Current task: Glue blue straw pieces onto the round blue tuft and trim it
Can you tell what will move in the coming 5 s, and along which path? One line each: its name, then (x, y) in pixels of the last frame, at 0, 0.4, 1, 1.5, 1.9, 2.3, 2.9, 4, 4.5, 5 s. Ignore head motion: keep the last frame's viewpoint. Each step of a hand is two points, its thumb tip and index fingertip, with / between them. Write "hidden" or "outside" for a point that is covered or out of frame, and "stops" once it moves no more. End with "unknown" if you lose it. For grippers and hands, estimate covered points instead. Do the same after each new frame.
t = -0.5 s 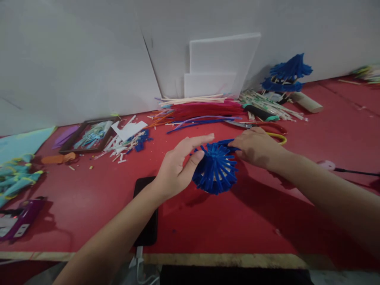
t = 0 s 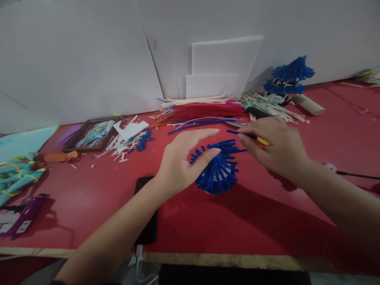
short blue pipe-cleaner piece: (242, 134) (269, 152) (252, 183) (242, 180) (234, 176) (223, 175) (223, 176) hidden hidden hidden
left hand: (219, 150)/(221, 135) (232, 154)/(235, 159) (219, 163)/(228, 175) (216, 158)/(228, 163) (214, 167)/(229, 146) (218, 168)/(224, 148) (213, 162)/(219, 152) (222, 166)/(222, 147) stops
right hand: (239, 135)/(233, 137) (243, 154)/(241, 157) (244, 185)/(234, 186) (247, 182)/(247, 187) (246, 187)/(234, 188) (230, 186)/(228, 191) (231, 187)/(234, 198) (228, 184)/(226, 189) (230, 186)/(229, 191) (229, 188)/(228, 188)

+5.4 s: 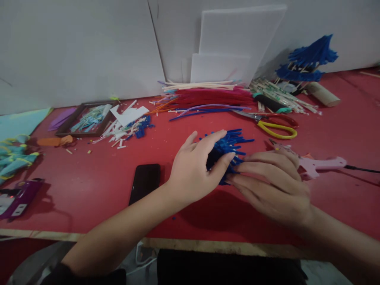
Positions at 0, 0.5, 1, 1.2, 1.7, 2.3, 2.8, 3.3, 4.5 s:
blue-roofed miniature pagoda (round blue tuft): (224, 156) (223, 157) (223, 158) (224, 159) (223, 160) (223, 160) (222, 160) (223, 160) (218, 162)
left hand: (231, 154)/(228, 135) (227, 153)/(229, 136) (227, 157)/(222, 130) (215, 158)/(219, 139) (218, 152)/(223, 144) (218, 150)/(223, 142) (219, 148)/(221, 141) (221, 147)/(225, 147) (221, 148)/(217, 152)
right hand: (233, 175)/(235, 184) (233, 177)/(234, 183) (253, 150)/(247, 147) (232, 148)/(225, 137) (227, 151)/(218, 147) (224, 150)/(220, 148) (224, 149)/(221, 150) (224, 148)/(221, 152) (221, 151)/(219, 155)

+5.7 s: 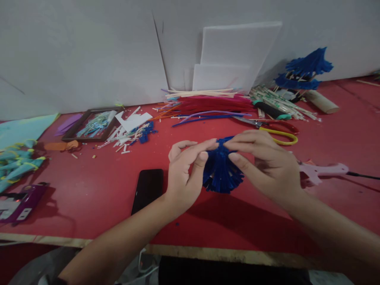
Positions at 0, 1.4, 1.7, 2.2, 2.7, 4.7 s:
blue-roofed miniature pagoda (round blue tuft): (221, 167) (218, 150) (218, 153) (224, 106) (215, 105) (217, 161)
left hand: (207, 150)/(218, 142) (211, 134)/(195, 132) (218, 142)/(191, 128) (209, 110)/(202, 111) (217, 125)/(209, 119) (202, 154)/(213, 140)
right hand: (230, 154)/(222, 149) (255, 159)/(243, 158) (234, 169)/(231, 167) (235, 119)/(231, 127) (216, 125)/(214, 127) unknown

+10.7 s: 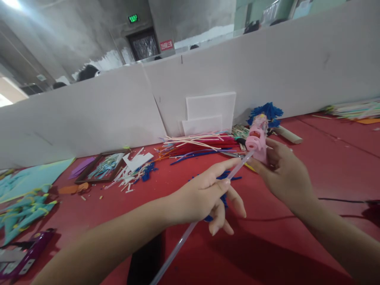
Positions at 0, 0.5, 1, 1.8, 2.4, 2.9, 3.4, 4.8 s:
blue-roofed miniature pagoda (round blue tuft): (216, 202) (216, 202) (216, 202) (216, 202) (210, 200) (208, 195) (207, 195) (201, 194)
pink hot glue gun: (258, 137) (256, 135) (264, 131) (277, 152) (287, 168) (267, 215) (264, 217) (254, 172)
long translucent glue stick: (201, 214) (199, 214) (203, 217) hidden hidden hidden (305, 244) (312, 247)
left hand: (234, 180)/(241, 161) (228, 177)/(233, 161) (233, 178)/(236, 161) (289, 267)/(267, 184) (214, 233)/(179, 176) (206, 210)/(187, 176) (207, 211)/(193, 181) (246, 257)/(241, 230)
right hand: (245, 157)/(252, 140) (244, 155)/(254, 138) (249, 152)/(261, 136) unknown

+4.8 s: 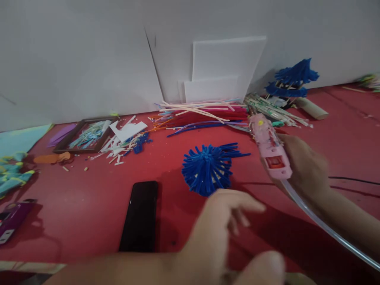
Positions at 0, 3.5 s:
left hand: (269, 251)/(261, 217) (209, 194)/(190, 158)

